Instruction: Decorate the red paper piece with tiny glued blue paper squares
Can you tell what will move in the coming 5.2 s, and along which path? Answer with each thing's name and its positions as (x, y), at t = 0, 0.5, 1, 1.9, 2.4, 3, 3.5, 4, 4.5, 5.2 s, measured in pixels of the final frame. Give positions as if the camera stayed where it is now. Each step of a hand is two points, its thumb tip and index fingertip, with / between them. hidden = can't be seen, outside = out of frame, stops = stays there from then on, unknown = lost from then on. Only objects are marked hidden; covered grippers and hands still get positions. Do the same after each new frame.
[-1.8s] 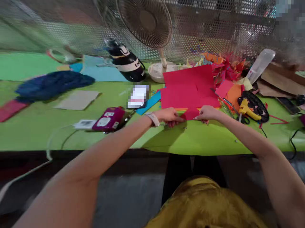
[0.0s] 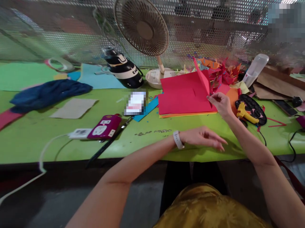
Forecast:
folded red paper piece: (203, 79) (189, 105) (189, 113) (192, 112) (194, 113) (192, 109) stops
left hand: (221, 148)/(229, 147) (191, 102)/(190, 106) (189, 107)/(190, 110) (191, 110)/(192, 110) (195, 115)/(197, 117) (187, 108)/(190, 108) (190, 109)/(188, 111) stops
right hand: (207, 97)/(210, 100) (198, 109)/(197, 109) (195, 125)/(187, 124) (192, 118)/(192, 117) (194, 118)/(195, 114) (194, 113)/(196, 111) (194, 112)/(197, 110) (195, 111)/(197, 110) (195, 112)/(197, 110) (198, 108)/(199, 111)

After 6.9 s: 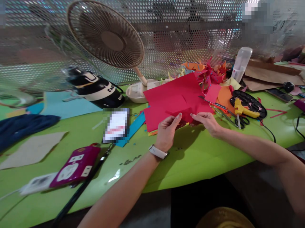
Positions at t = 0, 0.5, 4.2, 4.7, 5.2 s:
black-handled scissors: (239, 119) (239, 119) (239, 119) (238, 118) (227, 114)
left hand: (182, 116)/(181, 121) (183, 116)/(183, 121) (176, 114)/(178, 114) (178, 113)/(180, 115) unknown
right hand: (190, 116)/(193, 123) (191, 115)/(193, 121) (247, 119)/(245, 115) (242, 120)/(247, 120) (234, 120)/(232, 117)

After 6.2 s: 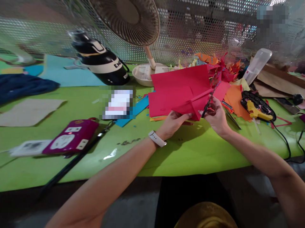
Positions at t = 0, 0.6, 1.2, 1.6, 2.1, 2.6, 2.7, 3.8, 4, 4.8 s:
folded red paper piece: (193, 107) (174, 92) (177, 93) (177, 92) (179, 93) (180, 94) (180, 94) (180, 94) stops
black-handled scissors: (207, 106) (198, 121) stops
left hand: (194, 113)/(194, 116) (175, 98)/(176, 103) (180, 101)/(181, 104) (180, 101)/(183, 104) (179, 101)/(183, 104) (180, 102)/(183, 105) stops
right hand: (199, 111)/(207, 96) (192, 125)/(199, 118) (191, 124)/(195, 123) stops

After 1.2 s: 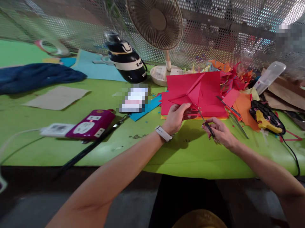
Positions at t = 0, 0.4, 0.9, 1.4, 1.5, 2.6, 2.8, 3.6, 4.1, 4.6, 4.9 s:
folded red paper piece: (191, 96) (191, 95) (192, 96) (192, 97) (193, 97) (193, 97) (193, 97) (194, 98) (196, 99) stops

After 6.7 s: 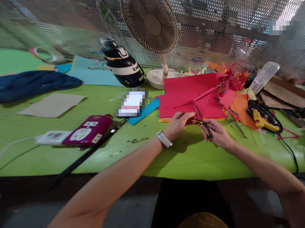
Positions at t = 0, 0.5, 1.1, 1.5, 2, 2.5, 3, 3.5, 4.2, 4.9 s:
folded red paper piece: (198, 104) (198, 105) (190, 102) (198, 108) (199, 114) (198, 122) (195, 131) (195, 131) (197, 130) (195, 129)
black-handled scissors: (203, 123) (203, 123) (209, 118) (219, 116) stops
left hand: (196, 112)/(193, 117) (196, 112)/(193, 118) (190, 107)/(190, 112) (195, 113)/(194, 118) (196, 117)/(197, 123) (198, 127)/(195, 135) (195, 127)/(195, 125) (193, 126)/(193, 125) (194, 128)/(196, 127) (196, 139)/(200, 134)
right hand: (199, 127)/(202, 127) (199, 127)/(202, 127) (205, 122)/(207, 122) (220, 119)/(223, 117) (213, 119)/(207, 112) (206, 127)/(202, 128) (202, 132)/(200, 132) (202, 129)/(201, 129) (204, 127)/(203, 122) (202, 127)/(202, 124)

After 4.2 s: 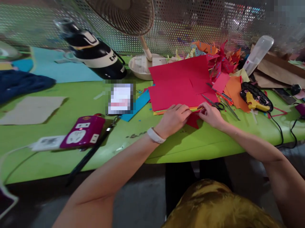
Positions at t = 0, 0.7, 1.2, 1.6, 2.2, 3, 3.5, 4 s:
left hand: (189, 117)/(191, 115) (192, 127)/(196, 121) (195, 129)/(195, 122) (195, 129)/(194, 123) (196, 129)/(194, 125) (197, 128)/(194, 125) (197, 128)/(195, 124) (196, 121)/(191, 122)
right hand: (199, 115)/(198, 110) (197, 115)/(197, 112) (197, 116)/(197, 114) (197, 115)/(197, 114) (197, 115)/(197, 114) (198, 120)/(202, 121) (204, 120)/(208, 119) (200, 119)/(207, 120)

